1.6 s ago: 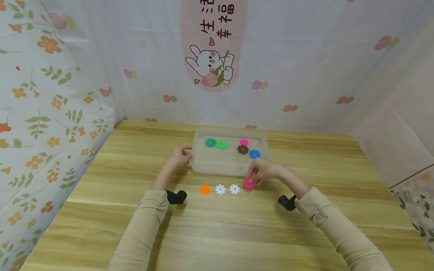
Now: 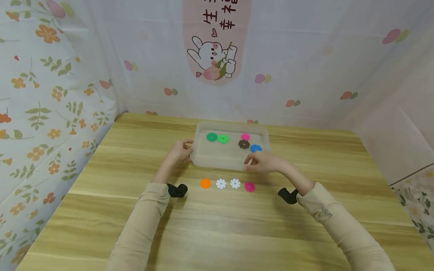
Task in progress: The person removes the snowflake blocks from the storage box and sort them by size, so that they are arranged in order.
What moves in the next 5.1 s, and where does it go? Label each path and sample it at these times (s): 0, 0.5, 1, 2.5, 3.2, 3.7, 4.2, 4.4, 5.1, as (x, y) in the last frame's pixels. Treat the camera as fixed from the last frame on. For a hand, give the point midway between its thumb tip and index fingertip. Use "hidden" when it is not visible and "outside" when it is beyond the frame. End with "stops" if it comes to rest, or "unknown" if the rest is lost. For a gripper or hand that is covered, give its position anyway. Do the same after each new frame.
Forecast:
small pink snowflake block: (245, 137) (245, 137) (245, 137) (243, 136) (240, 139) (237, 138) (242, 137) (245, 138) (252, 150)
right hand: (247, 168) (248, 149) (250, 138) (247, 136) (249, 131) (243, 138) (245, 134) (247, 135) (253, 147)

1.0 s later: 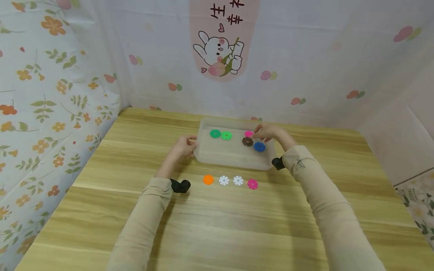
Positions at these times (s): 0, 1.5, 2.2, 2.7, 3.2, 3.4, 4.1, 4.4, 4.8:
small pink snowflake block: (249, 134) (247, 133) (244, 136) (241, 135) (246, 135) (249, 135) (256, 148) (258, 151) (262, 157)
right hand: (254, 135) (251, 133) (253, 129) (247, 136) (249, 132) (251, 133) (257, 145) (259, 149) (264, 156)

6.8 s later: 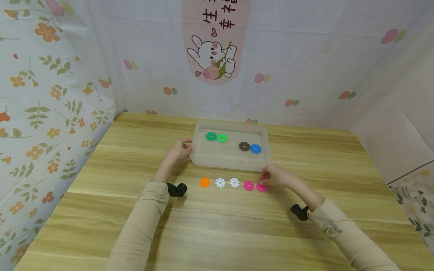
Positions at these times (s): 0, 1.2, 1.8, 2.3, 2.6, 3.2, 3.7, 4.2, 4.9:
right hand: (263, 184) (261, 154) (257, 148) stops

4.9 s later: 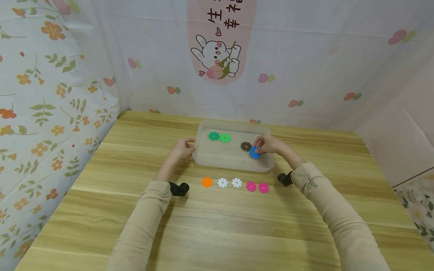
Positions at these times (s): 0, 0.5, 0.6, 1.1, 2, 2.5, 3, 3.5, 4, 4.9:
large blue snowflake block: (255, 153) (252, 153) (251, 154) (245, 153) (225, 161) (215, 168) (206, 187) (205, 198) stops
right hand: (257, 150) (254, 151) (253, 151) (247, 151) (227, 158) (216, 166) (208, 184) (207, 195) (209, 193) (217, 173)

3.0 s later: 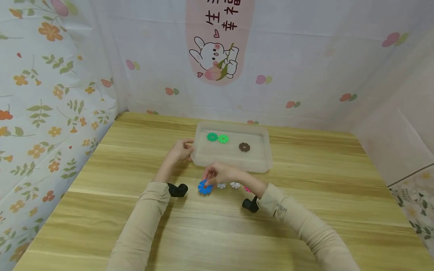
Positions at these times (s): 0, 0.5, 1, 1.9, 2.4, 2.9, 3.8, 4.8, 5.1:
large blue snowflake block: (205, 187) (203, 198) stops
right hand: (207, 185) (205, 196) (207, 194) (215, 174) (223, 159) (233, 151) (244, 142) (248, 148) (248, 146)

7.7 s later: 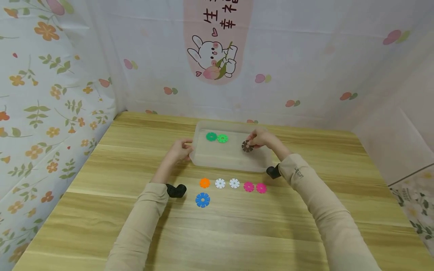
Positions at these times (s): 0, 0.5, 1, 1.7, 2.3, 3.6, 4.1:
large brown snowflake block: (248, 146) (245, 148) (238, 150) (229, 160) (222, 178) (223, 200) (223, 200)
right hand: (249, 144) (248, 145) (241, 148) (232, 158) (226, 175) (223, 195) (222, 192)

